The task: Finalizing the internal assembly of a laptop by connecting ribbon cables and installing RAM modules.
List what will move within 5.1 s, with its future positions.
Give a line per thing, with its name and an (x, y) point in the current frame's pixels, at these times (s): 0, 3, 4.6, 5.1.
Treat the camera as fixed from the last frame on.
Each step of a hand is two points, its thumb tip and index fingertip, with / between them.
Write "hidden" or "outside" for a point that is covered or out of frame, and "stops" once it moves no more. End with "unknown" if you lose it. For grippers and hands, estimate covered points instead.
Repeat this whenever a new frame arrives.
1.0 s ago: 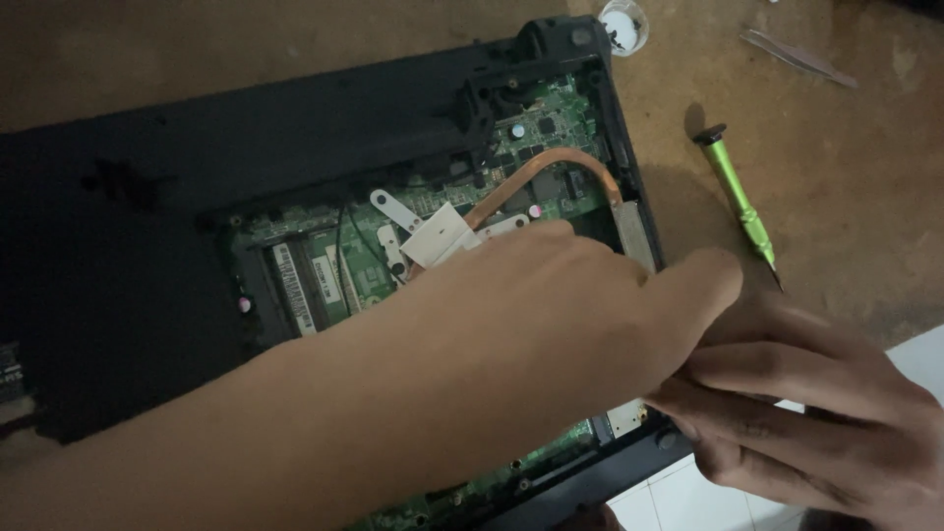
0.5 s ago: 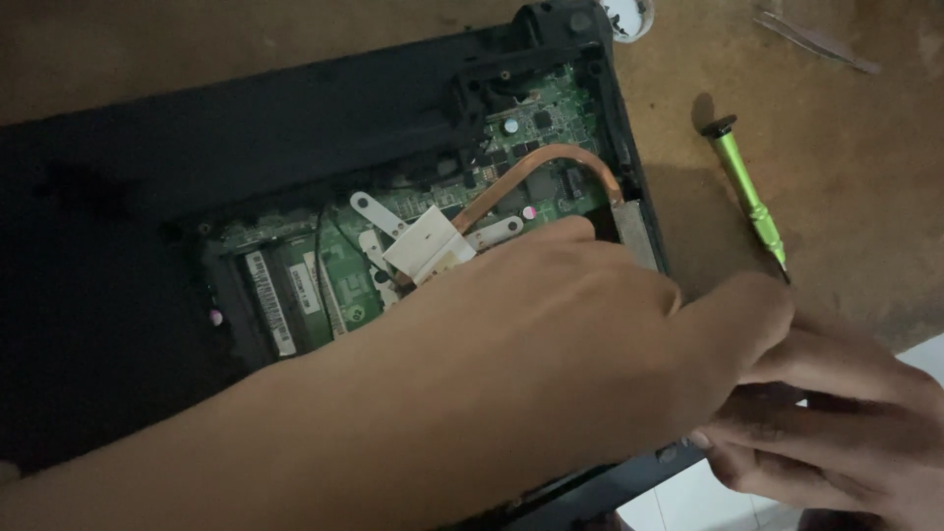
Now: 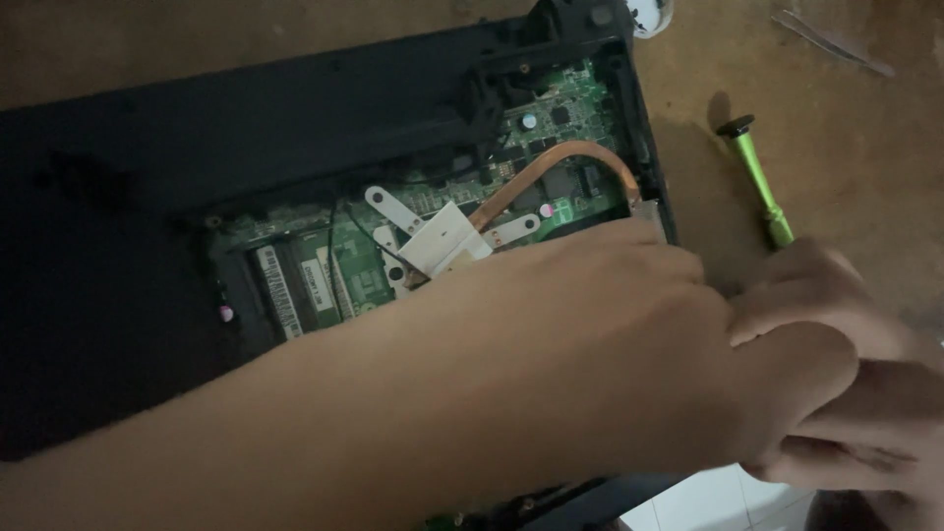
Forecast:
thin black antenna cable: (401, 261) (412, 281) (455, 282) (435, 286)
left hand: (729, 381)/(726, 394) (653, 426)/(662, 376) (767, 430)/(763, 371) (731, 495)/(736, 445)
right hand: (725, 430)/(759, 450) (681, 416)/(641, 390) unknown

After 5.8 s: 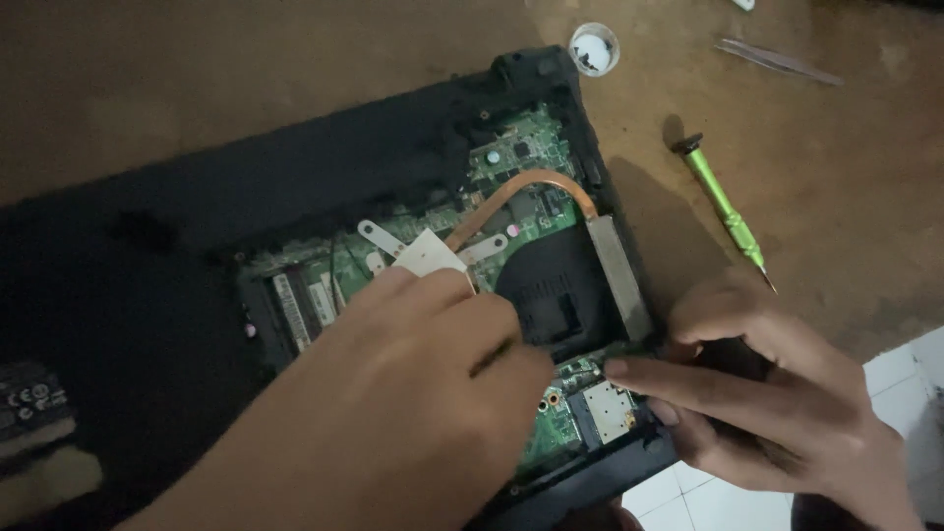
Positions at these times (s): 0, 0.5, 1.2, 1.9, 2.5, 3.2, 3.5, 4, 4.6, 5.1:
thin black antenna cable: (578, 357) (555, 369) (529, 374) (493, 381) (392, 337) (393, 359) (394, 371) (395, 390) (426, 396) (432, 385)
thin black antenna cable: (333, 280) (333, 280) (333, 280) hidden hidden hidden hidden hidden hidden (527, 388)
left hand: (515, 379)/(487, 414) (506, 396)/(478, 420) (493, 433)/(454, 417) (369, 375)/(383, 333) (285, 299)/(274, 341) (244, 243)/(240, 293) (267, 242)/(260, 276) (211, 237)/(223, 296) (252, 260)/(265, 287) (282, 274)/(280, 279)
right hand: (676, 397)/(617, 360) (649, 396)/(610, 364) (622, 404)/(589, 371) (637, 431)/(603, 362) (481, 429)/(426, 359) (388, 363)/(369, 319) (400, 369)/(376, 309) (436, 462)/(443, 473) (584, 440)/(610, 433) (555, 411)/(619, 426)

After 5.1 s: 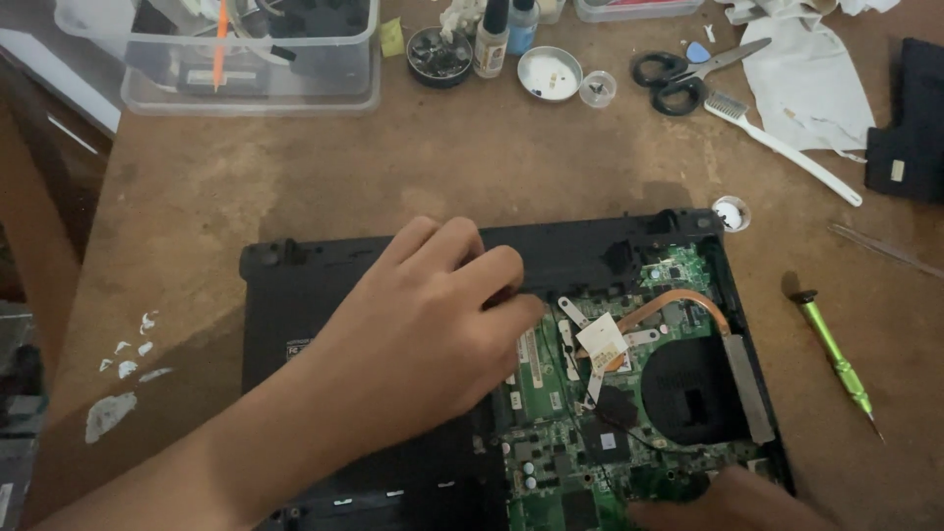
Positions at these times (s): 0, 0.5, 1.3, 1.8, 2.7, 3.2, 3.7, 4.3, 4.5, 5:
thin black antenna cable: (605, 417) (584, 409) (551, 392) (549, 371) hidden hidden hidden (543, 364) (552, 380) (615, 413)
left hand: (513, 317)/(512, 320) (538, 330)/(517, 323) (475, 292)/(468, 349) (538, 307)/(509, 321) (544, 382)/(546, 348) (560, 328)/(518, 363) (546, 303)/(533, 310) (545, 302)/(539, 312) (544, 326)/(536, 332) (533, 416)/(562, 423)
right hand: (631, 511)/outside (591, 470)/(612, 472) (584, 347)/(594, 358) (587, 365)/(584, 365) (561, 412)/(547, 388) (529, 420)/(542, 388) (520, 426)/(536, 347) (526, 443)/(545, 401) (543, 455)/(553, 425) (586, 520)/outside

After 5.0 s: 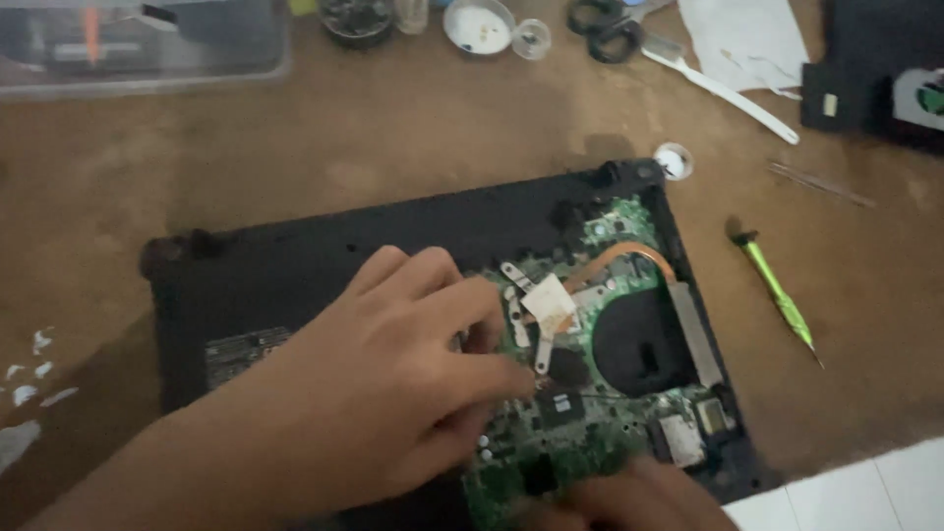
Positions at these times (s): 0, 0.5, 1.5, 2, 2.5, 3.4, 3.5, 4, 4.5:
thin black antenna cable: (568, 391) (512, 348) (512, 348) (512, 348) (512, 348) (512, 348) (512, 348) (512, 348) hidden
thin black antenna cable: hidden (503, 360) (553, 437) (576, 438) (501, 343) (500, 350) (497, 350) (490, 349) (505, 340)
left hand: (491, 399)/(522, 402) (486, 423)/(477, 394) (512, 404)/(517, 390) (548, 397)/(524, 396) (779, 529)/(664, 447) (735, 468)/(642, 480) (736, 466)/(647, 479) (716, 450)/(655, 472) (750, 456)/(675, 449)
right hand: (559, 493)/outside (600, 530)/outside outside/(655, 481) (751, 496)/(683, 436) (728, 459)/(730, 443) (749, 526)/(720, 483) (717, 498)/(728, 456) (694, 486)/(727, 453) (712, 486)/(732, 459)

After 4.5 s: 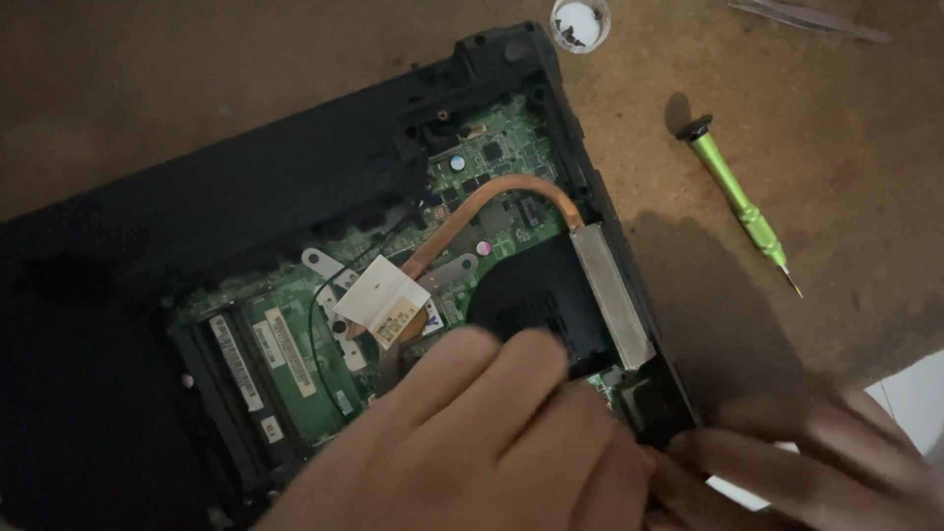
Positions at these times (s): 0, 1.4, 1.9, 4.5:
thin black antenna cable: (320, 369) (327, 340) (336, 335) (361, 329)
left hand: (680, 505)/(581, 483) outside/(656, 441) (576, 461)/(578, 470) (623, 478)/(573, 457)
right hand: (652, 480)/(675, 452) (673, 466)/(614, 408) (654, 461)/(603, 419) unknown

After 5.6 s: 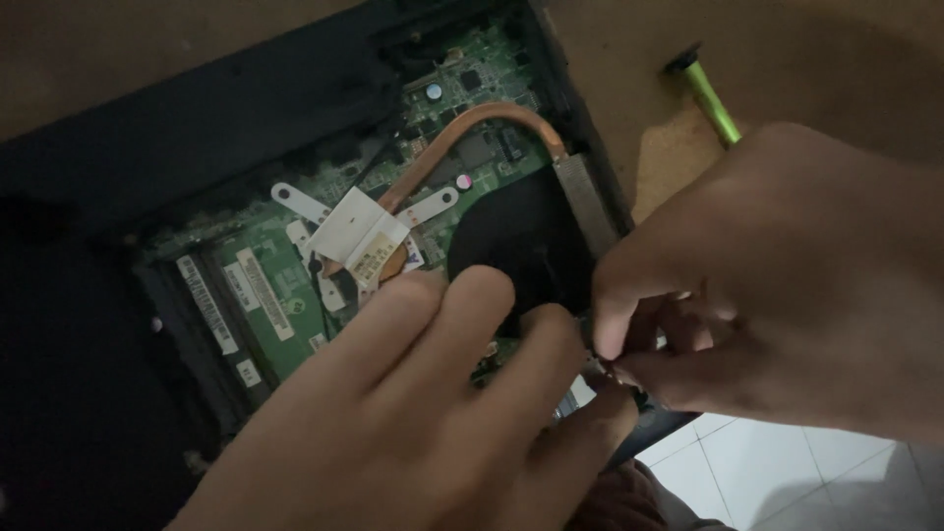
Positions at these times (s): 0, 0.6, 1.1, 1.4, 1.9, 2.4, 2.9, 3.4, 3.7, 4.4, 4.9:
thin black antenna cable: (316, 288) (318, 279) (325, 277) (323, 282) (334, 313) (335, 314) (335, 303) (335, 308) (341, 334) (339, 306) (313, 254)
left hand: (625, 421)/(576, 388) (627, 429)/(594, 396) (619, 434)/(585, 405) (611, 422)/(609, 398) (636, 460)/(572, 410) (602, 433)/(542, 417) (580, 441)/(519, 425) (622, 443)/(565, 433) (638, 450)/(569, 415) (648, 448)/(593, 388) (523, 400)/(548, 335)
right hand: (636, 366)/(620, 365) (623, 358)/(675, 377) (631, 363)/(635, 373) (637, 365)/(622, 360) (650, 376)/(618, 358) (644, 380)/(631, 383) (634, 368)/(619, 364) (629, 367)/(610, 355) (640, 377)/(628, 364) (664, 359)/(639, 347) (688, 412)/(626, 363)

